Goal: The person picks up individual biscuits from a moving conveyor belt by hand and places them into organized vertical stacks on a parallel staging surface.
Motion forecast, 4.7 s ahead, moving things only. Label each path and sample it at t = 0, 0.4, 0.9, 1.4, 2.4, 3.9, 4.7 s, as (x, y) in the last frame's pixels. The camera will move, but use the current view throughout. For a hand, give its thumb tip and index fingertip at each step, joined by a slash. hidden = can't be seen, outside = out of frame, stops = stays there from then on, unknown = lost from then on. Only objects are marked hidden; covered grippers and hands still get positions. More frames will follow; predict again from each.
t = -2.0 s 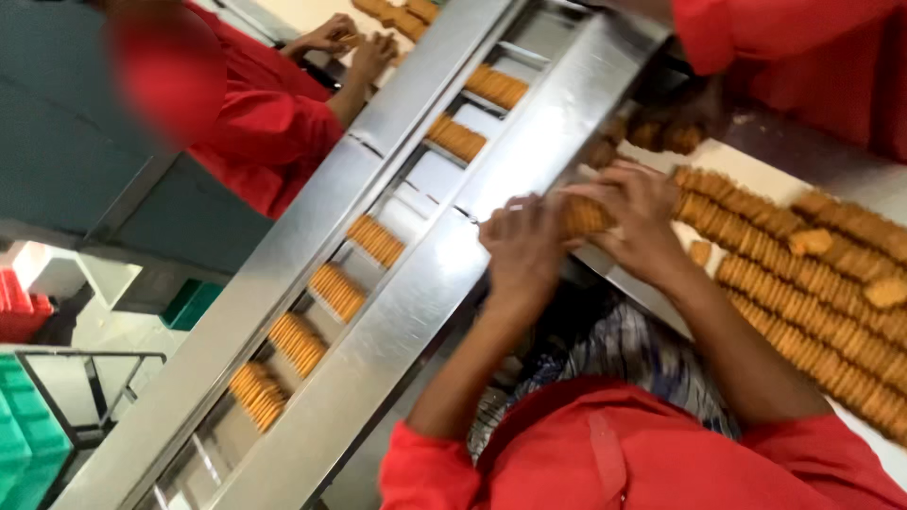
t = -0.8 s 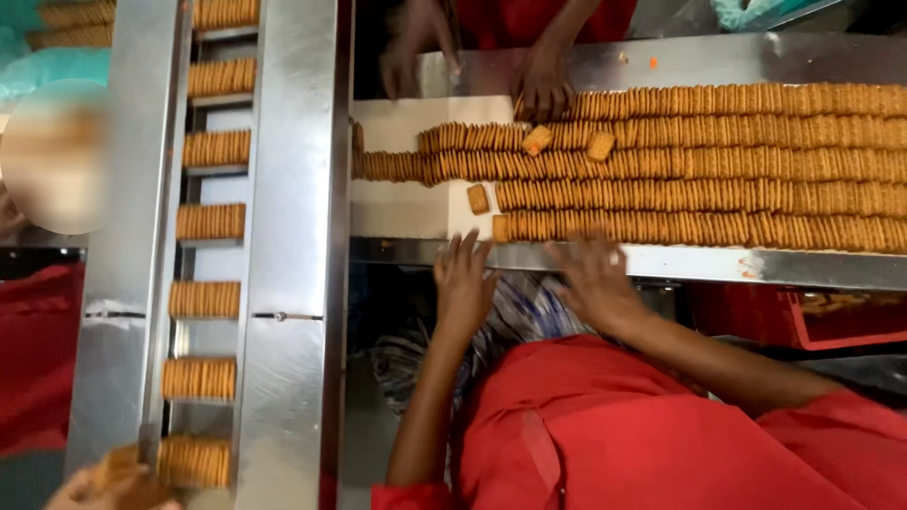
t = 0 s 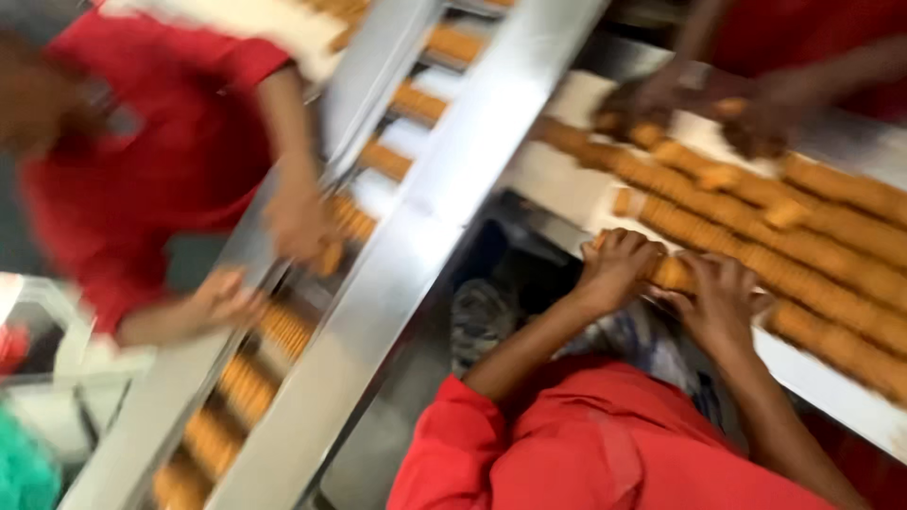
stack of golden biscuits: (618, 251) (319, 368) (193, 428) hidden hidden hidden hidden
stack of golden biscuits: (682, 276) (371, 319) (296, 412) (224, 389) hidden hidden hidden
stack of golden biscuits: hidden hidden hidden (646, 213) (646, 213) (270, 335) hidden
stack of golden biscuits: hidden hidden hidden (690, 235) (716, 251) (307, 232) hidden
left hand: (652, 289)/(658, 246) (376, 357)/(335, 336) (233, 448)/(212, 411) unknown
right hand: (661, 299)/(675, 255) (396, 337)/(363, 305) (338, 430)/(279, 412) (245, 428)/(220, 414) (652, 269)/(694, 230) (327, 263)/(314, 240) (637, 320)/(626, 290)

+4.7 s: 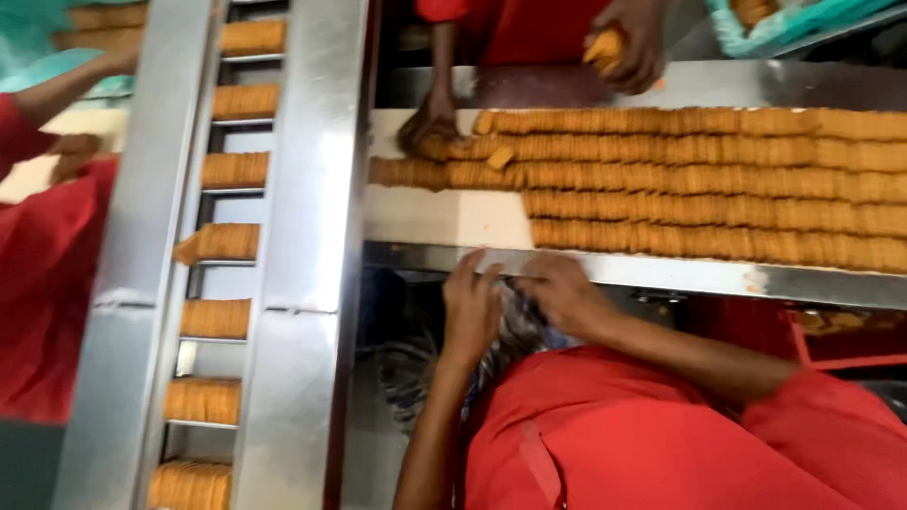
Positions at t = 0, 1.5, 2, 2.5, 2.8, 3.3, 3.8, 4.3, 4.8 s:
stack of golden biscuits: (564, 234) (175, 485) hidden hidden hidden hidden hidden hidden hidden
stack of golden biscuits: (629, 238) (155, 393) hidden hidden hidden hidden hidden hidden hidden
stack of golden biscuits: hidden hidden (513, 199) (540, 192) (546, 199) (547, 203) (340, 428) outside outside
stack of golden biscuits: hidden hidden (583, 202) (605, 194) (605, 203) (606, 200) (550, 196) (398, 341) (278, 384)
left hand: (498, 287)/(499, 263) (208, 469)/(182, 452) (456, 318)/(445, 286) (528, 220)/(524, 178) (533, 224)/(540, 175) (565, 223)/(555, 188) (381, 408)/(344, 390) (326, 488)/(257, 502) (287, 490)/outside
right hand: (540, 297)/(519, 276) (189, 361)/(157, 347) (520, 273)/(511, 229) (587, 226)/(593, 185) (584, 230)/(590, 190) (579, 223)/(583, 187) (547, 217)/(543, 171) (424, 359)/(383, 322) (330, 380)/(273, 360)

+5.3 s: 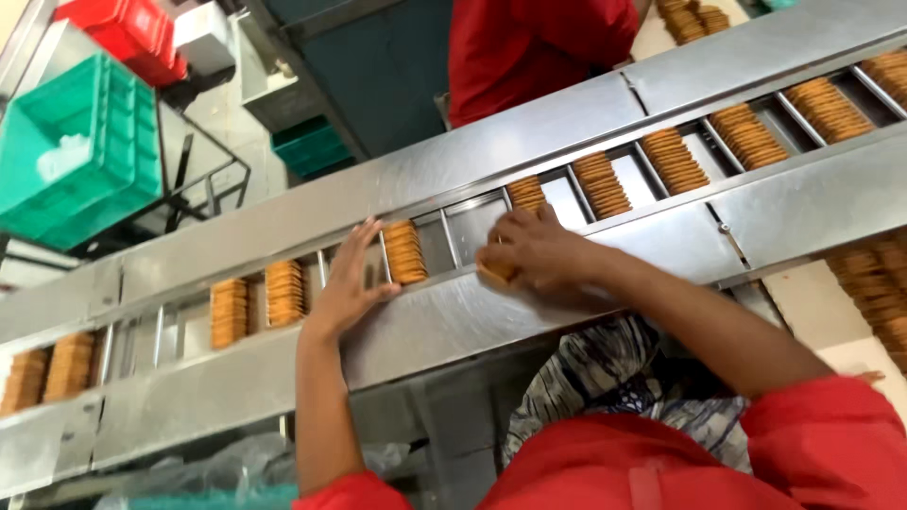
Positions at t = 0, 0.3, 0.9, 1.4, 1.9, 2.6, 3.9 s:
stack of golden biscuits: (412, 282) (347, 278) hidden hidden hidden hidden hidden
stack of golden biscuits: (500, 261) (529, 216) hidden hidden hidden hidden hidden
stack of golden biscuits: hidden hidden outside outside (844, 509) (727, 284) hidden
left hand: (396, 282)/(376, 221) (378, 270)/(365, 232) (704, 367)/(740, 350) (811, 423)/(845, 422) (831, 497)/(890, 487) (752, 321)/(747, 262) (862, 474)/outside
right hand: (513, 281)/(480, 255) (528, 213)/(502, 200) (872, 375)/(903, 344) outside outside (740, 319)/(774, 267) outside

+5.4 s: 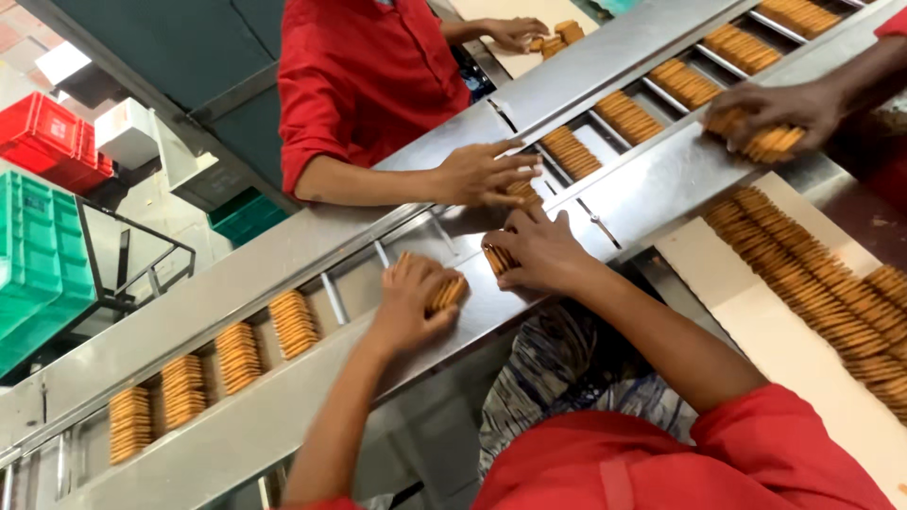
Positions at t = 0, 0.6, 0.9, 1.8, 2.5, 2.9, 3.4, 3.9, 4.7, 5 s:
stack of golden biscuits: hidden hidden outside (848, 313) (427, 246) hidden hidden hidden hidden hidden
stack of golden biscuits: hidden hidden hidden hidden hidden (863, 382) (868, 379) (861, 352) (442, 243) (453, 266)
left hand: (454, 309)/(454, 273) (495, 300)/(510, 277) (569, 356)/(602, 349) (616, 373)/(617, 366) (609, 367)/(614, 360) (626, 404)/(669, 388) (777, 373)/(847, 362) (598, 382)/(610, 374) (610, 389)/(627, 365) (624, 385)/(644, 361)
right hand: (502, 289)/(488, 242) (715, 313)/(734, 280) (882, 446)/outside (805, 335)/(857, 300) (489, 300)/(461, 289) (794, 395)/(847, 374) (804, 365)/(861, 354) (807, 351)/(861, 331) (465, 294)/(433, 260) (463, 261)/(423, 266)

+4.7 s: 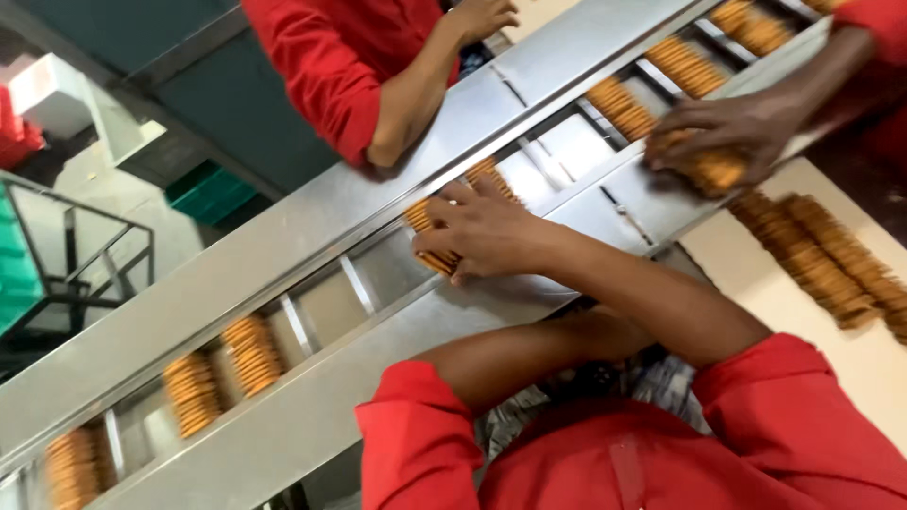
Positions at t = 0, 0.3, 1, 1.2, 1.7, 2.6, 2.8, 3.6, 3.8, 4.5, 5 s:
stack of golden biscuits: (434, 238) (446, 261) hidden hidden hidden hidden hidden hidden hidden hidden hidden
stack of golden biscuits: hidden hidden hidden hidden hidden outside (832, 307) (822, 275) (633, 213) hidden hidden
left hand: (612, 380)/(630, 356) (627, 378)/(649, 352) (524, 221)/(515, 207) (534, 214)/(526, 200) (586, 56)/(587, 54) (814, 343)/(854, 340) (735, 474)/(764, 482) (606, 394)/(635, 374) (602, 391)/(630, 370) (601, 384)/(629, 356) (599, 384)/(627, 355)
right hand: (459, 291)/(425, 255) (457, 255)/(414, 261) (522, 154)/(543, 148) (543, 143)/(553, 136) (636, 73)/(619, 72) (648, 211)/(641, 201) (732, 307)/(780, 280) (762, 291)/(810, 264) (618, 233)/(631, 187) (744, 234)/(789, 203) (694, 230)/(725, 214)

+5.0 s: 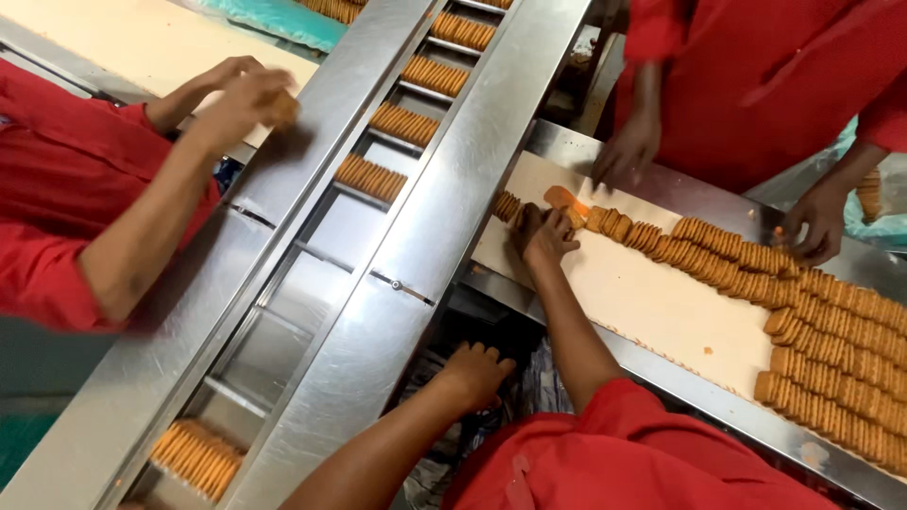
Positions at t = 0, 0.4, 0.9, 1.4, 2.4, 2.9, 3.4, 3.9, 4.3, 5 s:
stack of golden biscuits: (527, 217) (544, 196) (330, 217) hidden hidden hidden hidden hidden hidden hidden
small stack of golden biscuits: hidden hidden hidden (707, 250) (596, 220) (373, 203) hidden hidden hidden hidden
stack of golden biscuits: hidden hidden hidden hidden hidden hidden hidden (829, 440) (821, 409) (744, 404)
left hand: (496, 406)/(507, 365) (562, 439)/(539, 413) (528, 425)/(513, 398) (536, 427)/(512, 392) (503, 424)/(504, 388) (510, 426)/(511, 383) (511, 428)/(512, 388) (549, 400)/(555, 388) (720, 433)/(753, 399) (715, 410)/(730, 371)
right hand: (508, 227)/(524, 205) (518, 206)/(540, 180) (341, 202)/(329, 181) (603, 266)/(623, 234) (580, 236)/(595, 197) (369, 206)/(371, 195) (444, 156)/(431, 138) (613, 392)/(599, 376) (777, 433)/(816, 408) (729, 414)/(747, 375)

